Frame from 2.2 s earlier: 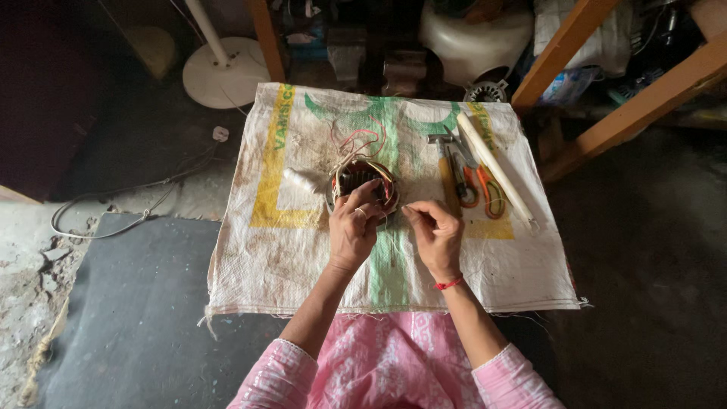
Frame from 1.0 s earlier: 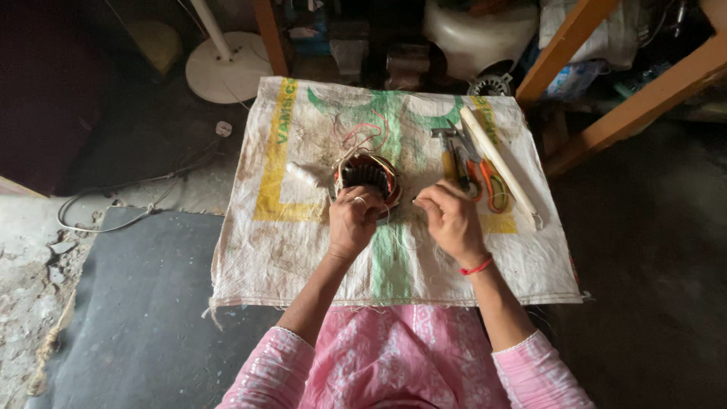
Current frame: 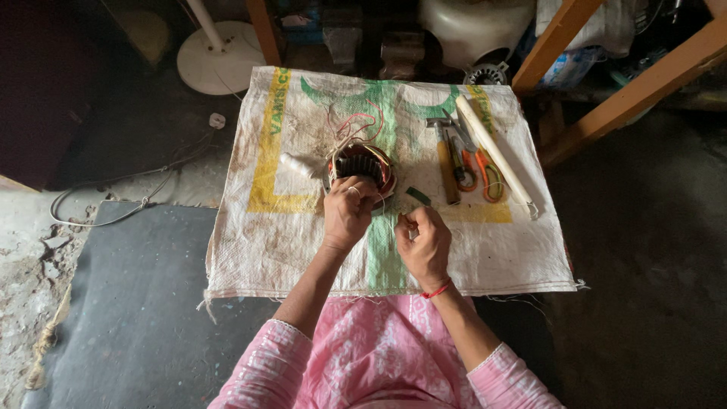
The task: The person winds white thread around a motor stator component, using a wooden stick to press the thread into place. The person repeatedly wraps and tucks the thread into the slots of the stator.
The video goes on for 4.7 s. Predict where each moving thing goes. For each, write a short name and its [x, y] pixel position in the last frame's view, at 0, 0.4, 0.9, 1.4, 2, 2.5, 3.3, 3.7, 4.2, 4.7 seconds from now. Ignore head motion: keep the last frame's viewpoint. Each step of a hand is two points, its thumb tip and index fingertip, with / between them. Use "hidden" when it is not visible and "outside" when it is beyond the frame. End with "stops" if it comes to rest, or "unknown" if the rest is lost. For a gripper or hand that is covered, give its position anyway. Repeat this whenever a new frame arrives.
length of white thread: [396, 212] [393, 211] [388, 210] [388, 206] [386, 205] [388, 196] [387, 196] [382, 200] stops
right hand: [403, 218]/[410, 223] [401, 218]/[407, 222] [394, 215]/[402, 219] [393, 210]/[398, 213] [396, 211]/[392, 207] [386, 196]/[387, 164] [390, 179]/[366, 176] [381, 186]/[367, 188] [379, 183]/[368, 181] [364, 180]/[365, 174]

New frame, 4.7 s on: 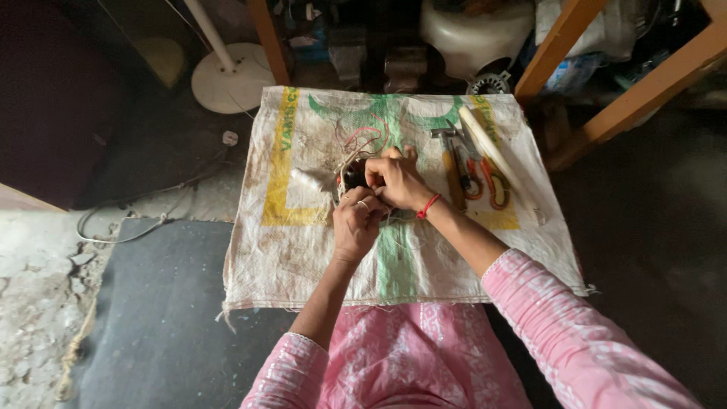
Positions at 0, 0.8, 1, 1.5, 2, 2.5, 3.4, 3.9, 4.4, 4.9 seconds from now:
length of white thread: [389, 215] [392, 212] [391, 212] [392, 211] [391, 211] [391, 215] [399, 201] [402, 200] [396, 207] [390, 213]
right hand: [372, 191]/[373, 185] [378, 189]/[374, 189] [380, 189]/[375, 189] [379, 192]/[380, 192] [382, 190]/[375, 192] [369, 191]/[378, 189] [445, 182]/[449, 189] [420, 205]/[422, 203] [401, 216]/[403, 218] [394, 220]/[400, 221]

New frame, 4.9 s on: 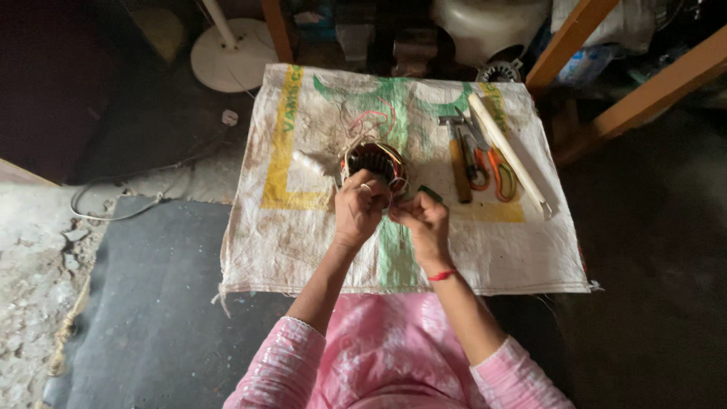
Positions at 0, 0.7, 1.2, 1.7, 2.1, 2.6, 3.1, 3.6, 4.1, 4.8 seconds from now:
length of white thread: [392, 201] [390, 216] [390, 222] [524, 177] [611, 217] [568, 234] [483, 141] [427, 210] [445, 214] [486, 189]
right hand: [396, 209]/[401, 210] [389, 211]/[399, 210] [386, 225]/[382, 213] [664, 169]/[650, 162] [683, 196]/[662, 197] outside/[708, 194] [515, 131]/[487, 141] [459, 153]/[456, 124] [477, 219]/[477, 209] [542, 116]/[538, 132]

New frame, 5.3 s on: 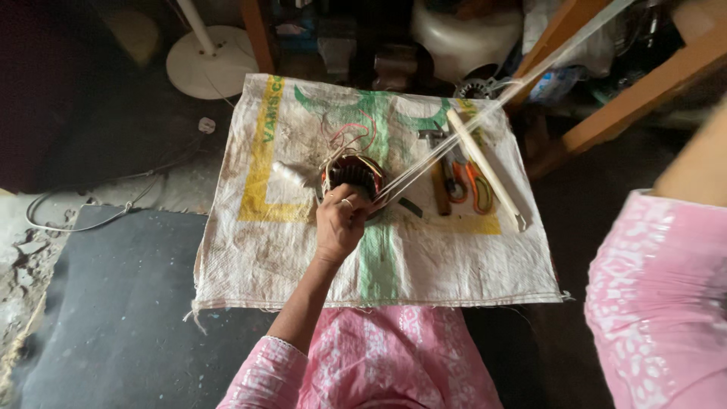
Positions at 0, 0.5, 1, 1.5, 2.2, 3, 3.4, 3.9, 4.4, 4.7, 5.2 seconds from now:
length of white thread: [477, 123] [530, 118] [498, 213] [421, 226] [538, 241] [432, 232] [459, 252] [465, 229] [541, 214] [584, 227] [428, 224]
right hand: outside/[616, 22] [661, 22]/[652, 62] [506, 216]/[511, 210] [448, 243]/[445, 233] [720, 287]/[722, 293] [505, 176]/[503, 164] [491, 275]/[498, 264] [536, 234]/[536, 237] [709, 247]/[705, 245] [688, 200]/[680, 203] [481, 227]/[480, 209]

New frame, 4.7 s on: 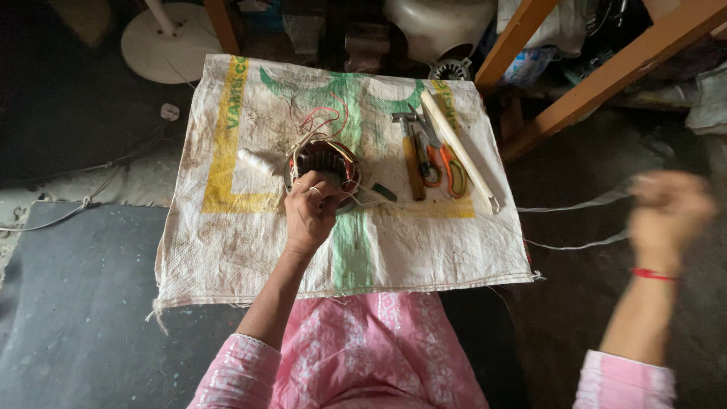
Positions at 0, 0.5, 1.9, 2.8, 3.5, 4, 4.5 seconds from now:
length of white thread: [557, 208] [405, 210] [449, 172] [362, 195] [363, 191] [362, 194] [352, 186]
right hand: [653, 178]/[645, 181] [458, 211]/[457, 193] [559, 162]/[550, 169] [372, 206]/[370, 207] [405, 168]/[400, 180] [371, 200]/[371, 196] [356, 186]/[363, 179]

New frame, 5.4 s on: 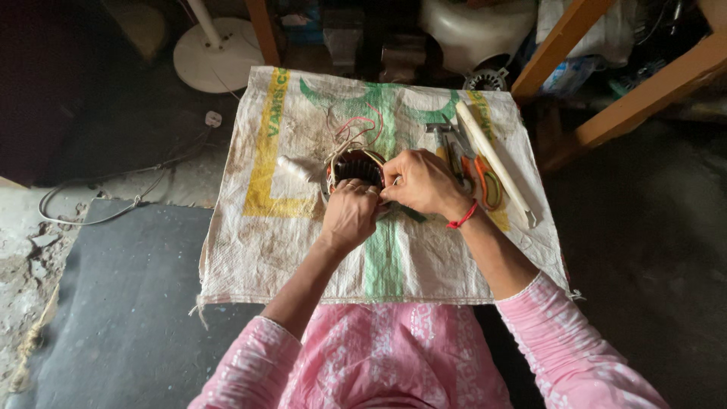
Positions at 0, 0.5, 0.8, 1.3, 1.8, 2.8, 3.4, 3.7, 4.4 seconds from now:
length of white thread: [384, 193] [373, 204] [375, 204] [381, 229] [375, 206] [368, 237] [388, 202] [383, 208] [391, 213]
left hand: [388, 206]/[375, 202] [371, 222]/[368, 202] [372, 213]/[364, 201] [370, 217]/[366, 205] [368, 218]/[366, 206] [368, 217]/[370, 201] [370, 224]/[366, 208] [369, 219]/[364, 212] [373, 213]/[365, 207]
right hand: [385, 195]/[394, 189] [377, 206]/[387, 202] [377, 205]/[384, 202] [388, 237]/[393, 245] [381, 199]/[407, 207] [377, 253]/[388, 265] [392, 193]/[417, 200] [394, 195]/[409, 209] [394, 203]/[411, 219]

